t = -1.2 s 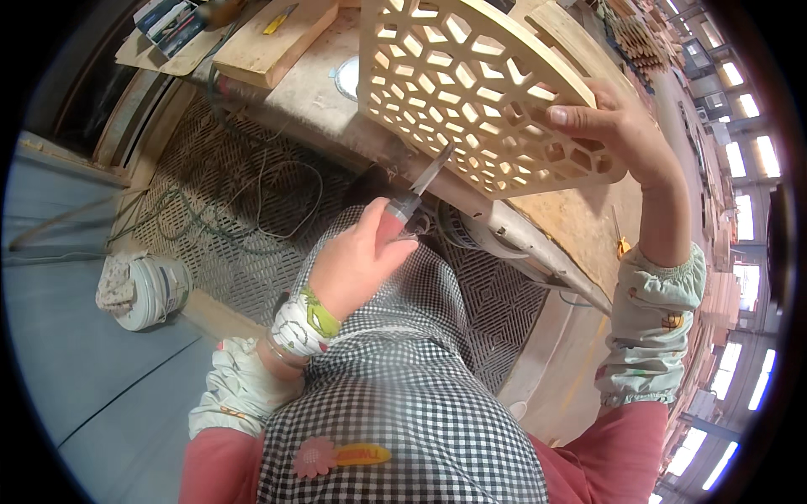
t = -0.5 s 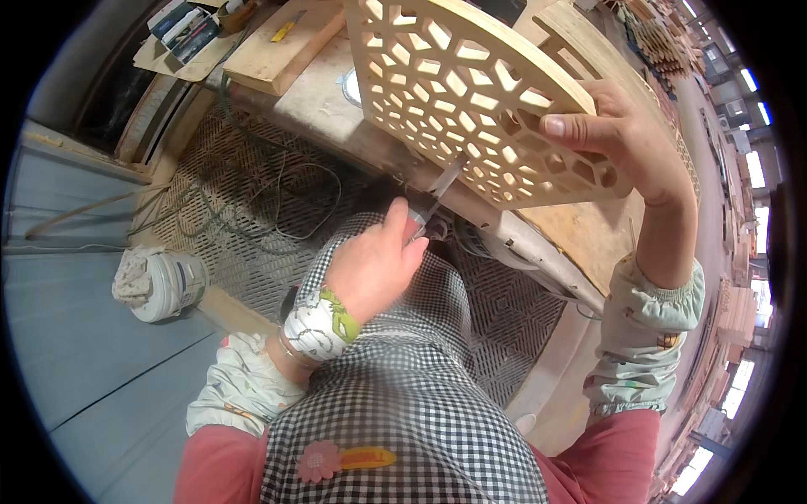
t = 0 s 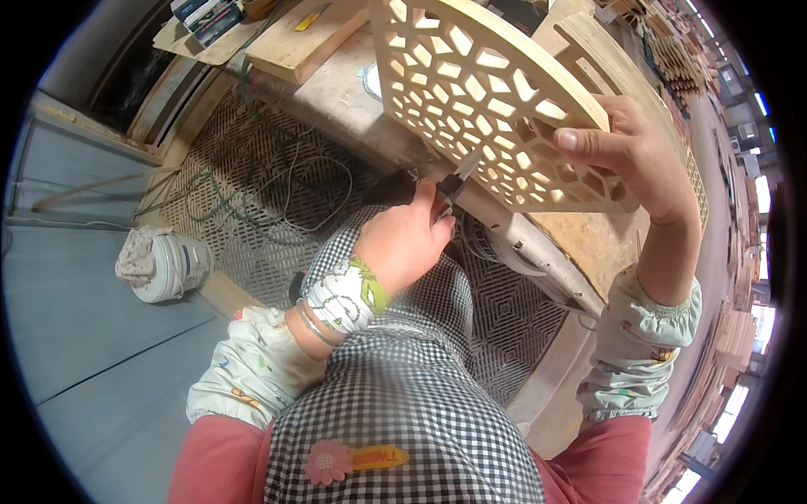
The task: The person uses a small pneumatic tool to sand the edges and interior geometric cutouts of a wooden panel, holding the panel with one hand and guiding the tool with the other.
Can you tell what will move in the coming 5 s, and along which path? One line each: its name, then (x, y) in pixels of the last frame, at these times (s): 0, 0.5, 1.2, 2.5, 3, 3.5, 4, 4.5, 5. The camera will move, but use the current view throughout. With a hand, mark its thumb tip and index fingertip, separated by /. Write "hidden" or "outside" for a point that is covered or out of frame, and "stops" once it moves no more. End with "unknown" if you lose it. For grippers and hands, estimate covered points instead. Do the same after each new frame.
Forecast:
wooden panel with geometric cutouts: (492, 107) (484, 110) (488, 111) (490, 123) (484, 122) (491, 124) (494, 129) (503, 135) (504, 134)
red-handled tool with metal blade: (444, 197) (437, 200) (429, 223) (441, 232) (451, 225) (445, 231) (449, 222) (442, 232) (450, 215)
left hand: (445, 222)/(423, 188) (441, 214)/(438, 201) (432, 240)/(419, 209) (437, 213)/(456, 236) (447, 205)/(458, 231) (445, 211)/(453, 232) (457, 215)/(456, 236) (447, 213)/(458, 231) (458, 229)/(441, 211)
right hand: (552, 139)/(552, 131) (552, 141)/(551, 135) (563, 122)/(557, 111) (559, 130)/(556, 119) (565, 142)/(554, 120) (571, 136)/(559, 111) (559, 113)/(555, 115) stops

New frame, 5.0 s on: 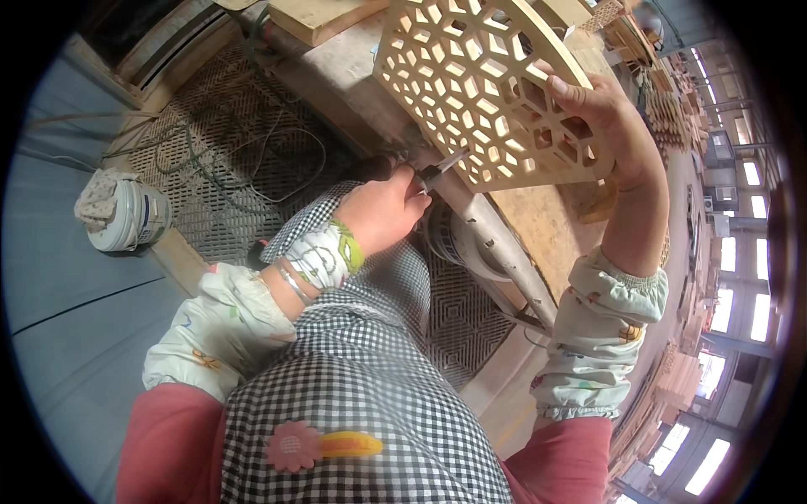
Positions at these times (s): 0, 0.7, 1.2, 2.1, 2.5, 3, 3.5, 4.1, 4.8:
red-handled tool with metal blade: (416, 184) (403, 196) (430, 195) (435, 180) (428, 176) (404, 197) (416, 177) (429, 196) (429, 192)
left hand: (422, 198)/(407, 180) (405, 209)/(387, 196) (428, 217)/(410, 197) (440, 199)/(420, 176) (434, 188)/(421, 177) (404, 204)/(394, 218) (422, 182)/(413, 198) (428, 215)/(411, 193) (433, 206)/(414, 188)
right hand: (544, 72)/(540, 90) (541, 71)/(542, 94) (533, 63)/(534, 91) (530, 75)/(533, 89) (530, 74)/(533, 88) (544, 70)/(536, 80) (541, 76)/(534, 74) (537, 70)/(529, 77) (532, 70)/(529, 83)

